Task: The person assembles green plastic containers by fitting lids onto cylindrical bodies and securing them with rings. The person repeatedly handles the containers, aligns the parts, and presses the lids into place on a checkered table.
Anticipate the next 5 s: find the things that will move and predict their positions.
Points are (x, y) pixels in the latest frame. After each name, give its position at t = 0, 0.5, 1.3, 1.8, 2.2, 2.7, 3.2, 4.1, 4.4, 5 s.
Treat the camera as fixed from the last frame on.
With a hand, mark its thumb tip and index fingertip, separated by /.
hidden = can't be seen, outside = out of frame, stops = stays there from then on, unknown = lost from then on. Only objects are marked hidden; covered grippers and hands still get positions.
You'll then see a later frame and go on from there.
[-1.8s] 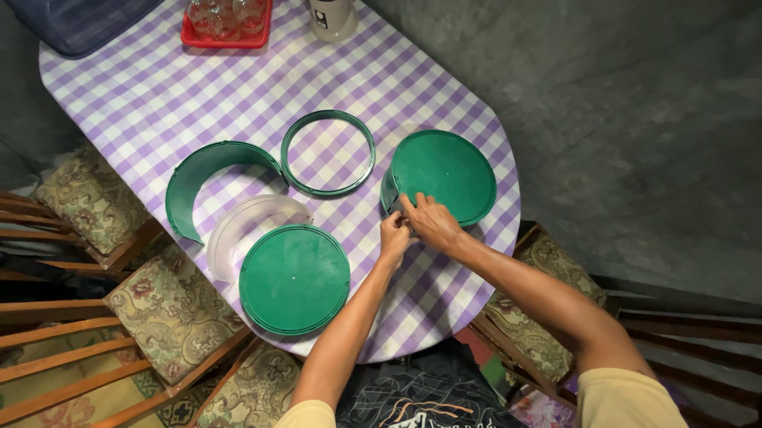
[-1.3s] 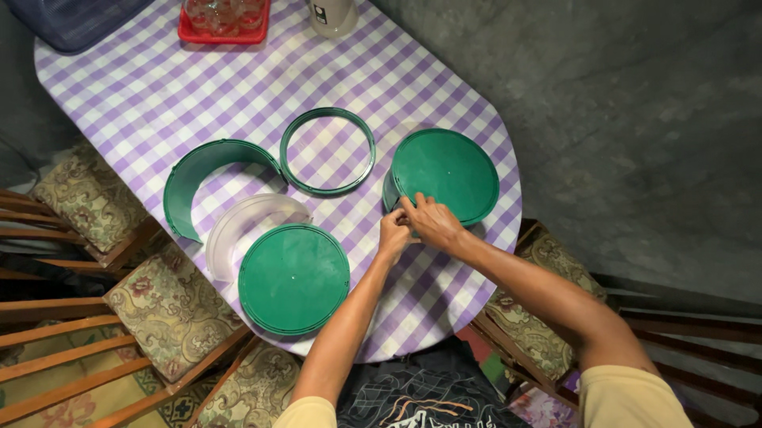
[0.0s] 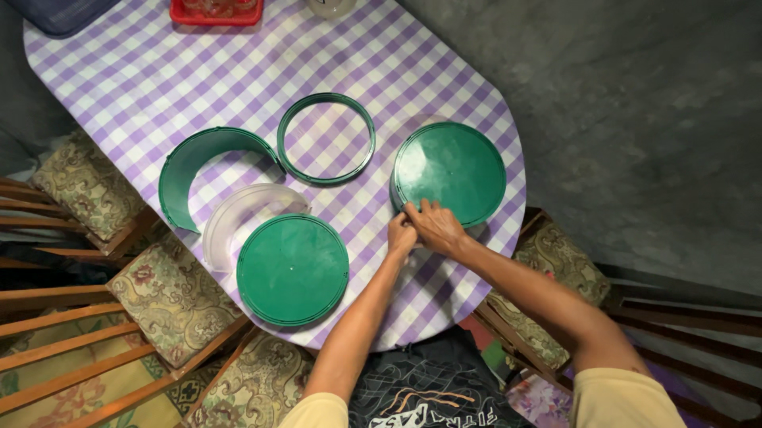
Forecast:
green round container with lid: (449, 176) (451, 173) (450, 171) (448, 167) (449, 163) (450, 158) (443, 171) stops
left hand: (415, 220)/(419, 216) (417, 221)/(418, 215) (426, 221)/(422, 218) (422, 216)/(422, 214) (425, 212)/(423, 210) (428, 208)/(425, 206) (415, 204)/(406, 210) (411, 206)/(402, 209) (409, 199)/(400, 206) (403, 198)/(397, 202)
right hand: (414, 240)/(413, 207) (415, 239)/(415, 206) (463, 206)/(476, 198) (453, 214)/(451, 223) (460, 213)/(455, 216) (461, 203)/(461, 208) (445, 217)/(442, 221) (439, 221)/(440, 227) (440, 220)/(440, 226) (454, 216)/(450, 223)

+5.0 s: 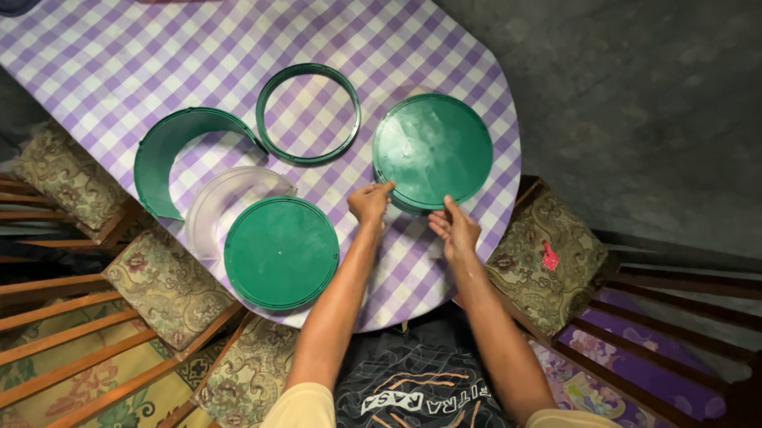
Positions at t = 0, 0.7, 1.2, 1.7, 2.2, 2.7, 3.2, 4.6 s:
green round container with lid: (432, 152) (402, 155) (400, 154) (399, 155) (394, 157) stops
left hand: (392, 182)/(386, 187) (381, 202)/(370, 205) (377, 196)/(369, 199) (354, 175)/(343, 173) (382, 207)/(355, 198) (358, 202)/(329, 180) (364, 196)/(337, 179) (392, 201)/(347, 193)
right hand: (447, 199)/(443, 206) (389, 210)/(382, 214) (429, 196)/(430, 204) (413, 204)/(413, 213) (398, 210)/(390, 218) (436, 183)/(432, 196) (439, 176)/(445, 188) (444, 143)/(449, 135)

